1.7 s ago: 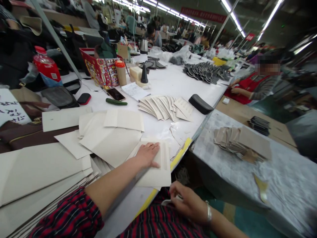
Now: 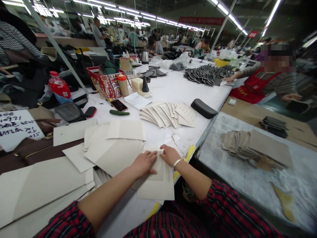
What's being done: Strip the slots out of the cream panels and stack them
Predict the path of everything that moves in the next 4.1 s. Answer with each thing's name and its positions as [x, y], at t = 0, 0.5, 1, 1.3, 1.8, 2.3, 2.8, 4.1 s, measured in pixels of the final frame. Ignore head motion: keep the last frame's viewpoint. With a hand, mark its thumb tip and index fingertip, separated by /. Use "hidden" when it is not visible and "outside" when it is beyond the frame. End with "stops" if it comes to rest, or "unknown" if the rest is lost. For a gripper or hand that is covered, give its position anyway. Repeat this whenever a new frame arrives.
bunch of cream strips: [160, 153] [159, 157] [160, 183] [161, 163] [161, 165] [157, 167] [162, 216] [163, 167]
left hand: [155, 175]/[157, 159] [155, 179]/[158, 158] [153, 166]/[157, 155] [154, 153]/[155, 152] [154, 155]/[155, 152] [150, 174]/[152, 159] [149, 178]/[153, 159] [148, 158]/[150, 153]
right hand: [162, 154]/[161, 150] [160, 165]/[160, 165] [164, 168]/[162, 171] [158, 152]/[161, 155] [158, 152]/[160, 154] [156, 155]/[155, 152] [153, 195]/[152, 194] [154, 153]/[156, 155]

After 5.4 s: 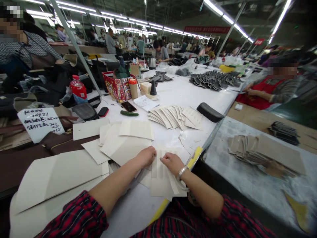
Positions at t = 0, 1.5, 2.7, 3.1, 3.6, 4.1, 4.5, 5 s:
cream slotted panel: [167, 173] [165, 173] [181, 131] [189, 117] stops
bunch of cream strips: [174, 183] [146, 186] hidden hidden hidden hidden hidden hidden
left hand: [153, 159]/[156, 157] [143, 193]/[141, 197] unknown
right hand: [161, 159]/[163, 162] [151, 175]/[150, 165] [208, 136]/[203, 138] [185, 158]/[184, 152] [180, 151]/[179, 148] [184, 162]/[183, 162] [185, 153]/[185, 156] [177, 151]/[177, 153]

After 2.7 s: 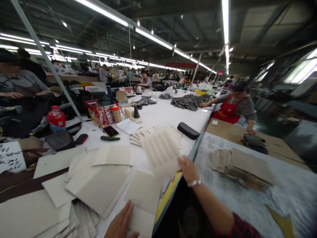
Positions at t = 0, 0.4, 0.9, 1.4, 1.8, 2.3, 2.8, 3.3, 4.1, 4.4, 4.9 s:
cream slotted panel: [161, 152] [169, 137] stops
cream slotted panel: hidden [145, 202] [148, 196] [148, 194] [147, 196] [147, 196] [148, 195] [148, 196] stops
bunch of cream strips: hidden hidden hidden hidden hidden [158, 175] [156, 172] [154, 180] [153, 176] [153, 175] [149, 176]
right hand: [179, 157]/[176, 159] [163, 182]/[162, 176] [160, 175]/[159, 172] [161, 187]/[161, 188] [162, 177]/[163, 181] [158, 175]/[158, 177] [157, 174]/[156, 170] [155, 192]/[155, 192] [154, 172]/[155, 176] [154, 172]/[155, 177] [149, 176]/[149, 172]

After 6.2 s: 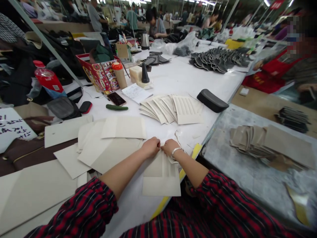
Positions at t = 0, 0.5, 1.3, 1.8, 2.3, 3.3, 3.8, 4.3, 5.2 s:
cream slotted panel: [161, 171] [161, 178] [157, 178] [159, 174] [160, 177] [158, 182] [158, 176] [160, 178] [169, 191]
bunch of cream strips: [171, 160] [170, 163] [185, 235] [165, 165] [166, 163] [162, 180] [161, 162] [160, 161] [213, 195]
left hand: [158, 149]/[158, 149] [153, 171]/[155, 156] [152, 169]/[155, 156] [152, 149]/[153, 148] [148, 168]/[151, 154] [145, 163]/[150, 157] [147, 150]/[148, 148] [142, 233]/[142, 237] [148, 163]/[151, 161]
right hand: [163, 149]/[165, 151] [160, 149]/[160, 144] [153, 200]/[154, 199] [157, 148]/[159, 150] [155, 148]/[156, 147] [153, 164]/[155, 167] [152, 149]/[156, 148] [152, 148]/[156, 146] [212, 182]/[213, 175]

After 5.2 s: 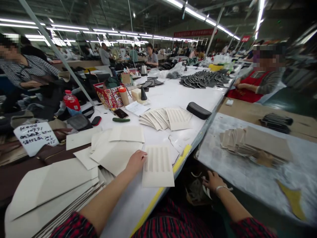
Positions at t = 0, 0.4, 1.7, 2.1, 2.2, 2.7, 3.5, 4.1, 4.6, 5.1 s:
cream slotted panel: [158, 166] [158, 166] [157, 163] [162, 146] [169, 127] [177, 114] [174, 113] stops
cream slotted panel: [126, 134] [126, 134] [126, 134] [126, 134] [126, 134] [126, 134] [149, 144] [156, 170] stops
cream strip: hidden hidden hidden hidden hidden hidden hidden hidden [167, 159] [169, 186]
left hand: [146, 157]/[148, 157] [149, 161]/[149, 156] [149, 169]/[146, 157] [154, 145]/[151, 142] [157, 135]/[153, 131] [148, 169]/[151, 159] [161, 149]/[158, 149] [165, 171]/[165, 165] [166, 171]/[168, 156] [164, 173]/[168, 157]
right hand: [204, 178]/[205, 172] [153, 154]/[152, 153] [189, 183]/[186, 180] [182, 151]/[180, 152] [187, 132]/[186, 134] [176, 123]/[174, 125] [162, 139]/[157, 143] [170, 153]/[169, 150] [168, 156]/[169, 155] [173, 199]/[173, 201]

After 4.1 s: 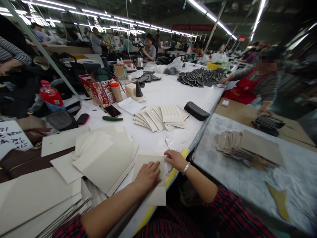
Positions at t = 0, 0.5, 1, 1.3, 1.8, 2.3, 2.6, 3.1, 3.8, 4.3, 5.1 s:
cream strip: hidden [163, 165] [165, 201] [199, 199] hidden hidden hidden hidden hidden hidden hidden
bunch of cream strips: hidden hidden hidden hidden hidden [163, 160] [161, 158] [159, 160] [178, 213] [167, 168] [163, 161]
left hand: [160, 181]/[161, 173] [162, 180]/[164, 162] [160, 183]/[164, 163] [158, 173]/[160, 163] [158, 157]/[159, 156] [160, 157]/[159, 157] [155, 168]/[158, 156] [155, 182]/[158, 163] [152, 171]/[153, 161] [154, 157]/[153, 156] [151, 163]/[154, 157]
right hand: [167, 159]/[165, 155] [164, 161]/[165, 161] [170, 217]/[170, 220] [203, 183]/[199, 181] [168, 158]/[170, 162] [162, 158]/[163, 161] [162, 158]/[163, 161] [158, 162]/[159, 160] [164, 179]/[164, 183] [158, 158]/[159, 163] [159, 157]/[160, 163]

